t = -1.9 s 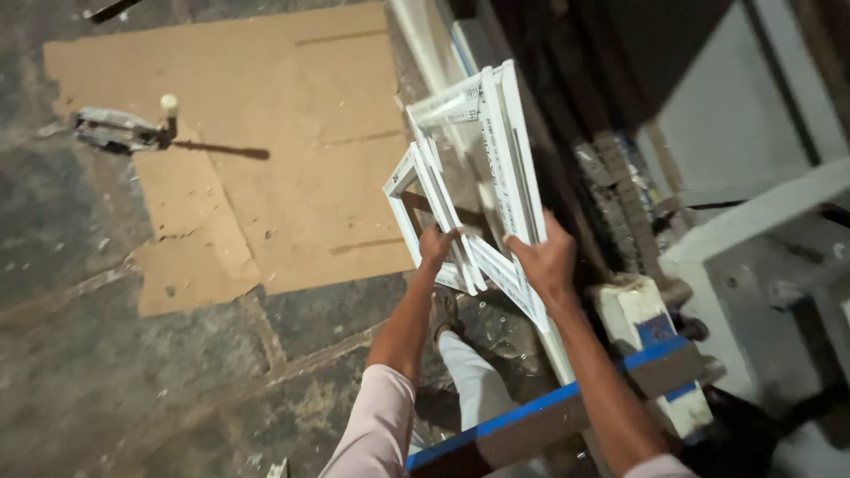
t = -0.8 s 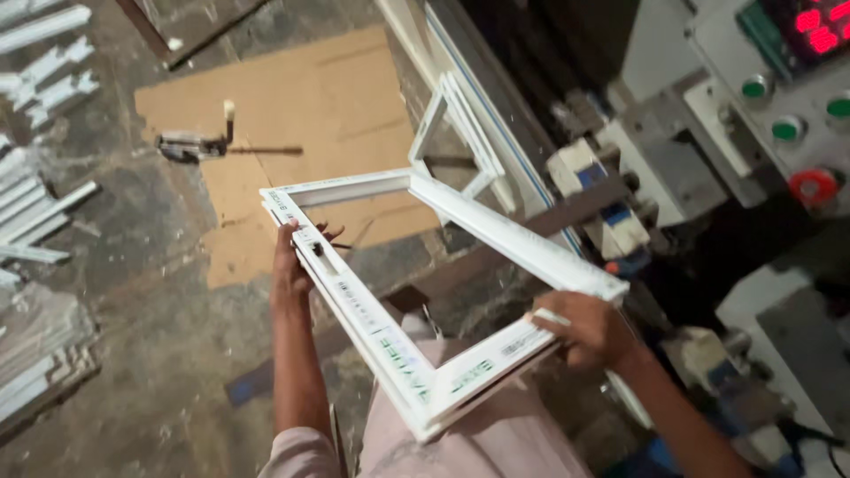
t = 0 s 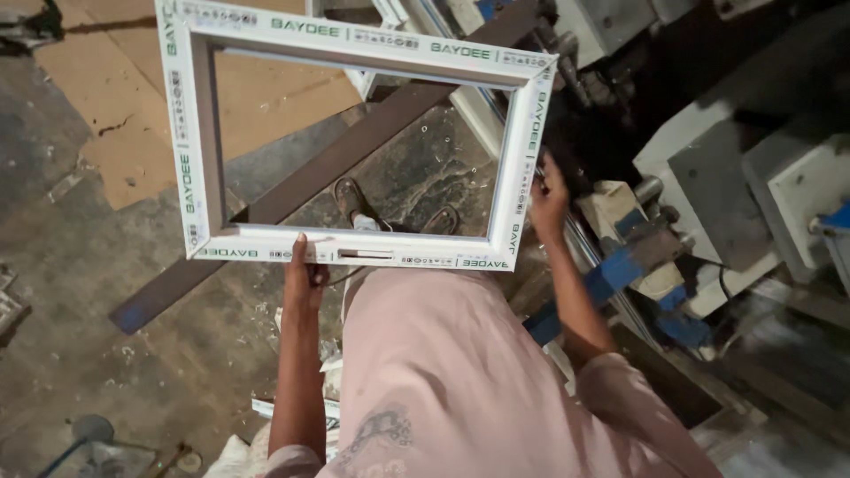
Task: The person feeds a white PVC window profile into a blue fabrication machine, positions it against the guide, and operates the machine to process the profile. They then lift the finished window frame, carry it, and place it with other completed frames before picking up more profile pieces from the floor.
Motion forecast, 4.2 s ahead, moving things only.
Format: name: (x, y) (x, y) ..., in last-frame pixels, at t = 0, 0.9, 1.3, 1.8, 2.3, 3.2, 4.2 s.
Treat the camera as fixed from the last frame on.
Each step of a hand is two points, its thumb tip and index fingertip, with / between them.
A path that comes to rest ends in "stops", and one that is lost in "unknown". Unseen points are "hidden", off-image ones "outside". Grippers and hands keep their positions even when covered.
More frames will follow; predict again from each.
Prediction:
white PVC window frame: (359, 139) (362, 134) (363, 124) (391, 111) (394, 104) (383, 74) (392, 127)
left hand: (300, 231)/(312, 240) (298, 224)/(316, 236) (285, 209)/(301, 223) (293, 202)/(305, 220) (299, 205)/(312, 217) (328, 202)/(334, 195) (321, 218)/(327, 227)
right hand: (531, 168)/(538, 148) (529, 169)/(520, 163) (522, 168)/(517, 162) (520, 160)/(517, 161) (515, 156)/(508, 152) (493, 159)/(486, 146) (491, 174)/(476, 162)

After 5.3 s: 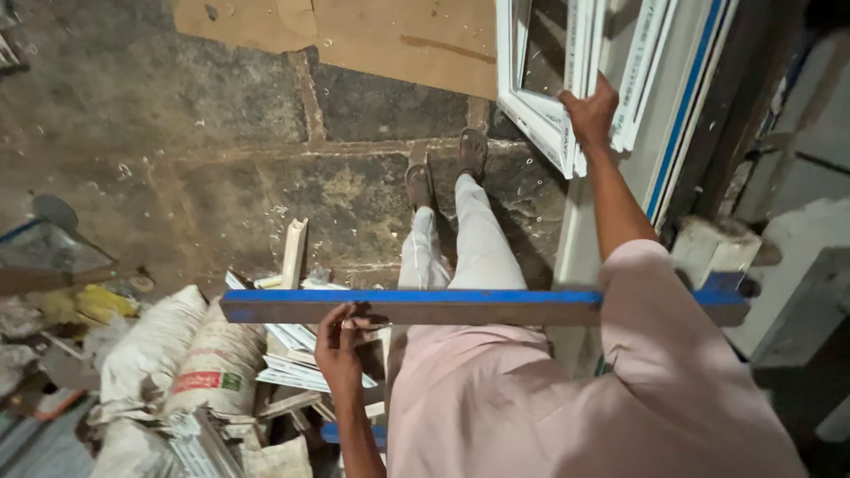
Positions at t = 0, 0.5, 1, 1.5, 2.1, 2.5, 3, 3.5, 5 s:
white PVC window frame: (584, 66) (621, 23) (610, 26) (610, 26) (610, 26) (610, 26) hidden hidden hidden
left hand: (351, 319)/(347, 303) (385, 254)/(371, 231) (353, 232)/(350, 221) (224, 239)/(231, 222) (46, 279)/(58, 285) outside outside outside unknown
right hand: (558, 81)/(572, 67) (575, 64)/(625, 32) (368, 222)/(380, 207) (317, 268)/(352, 252) (45, 89)/(79, 84) outside outside outside unknown

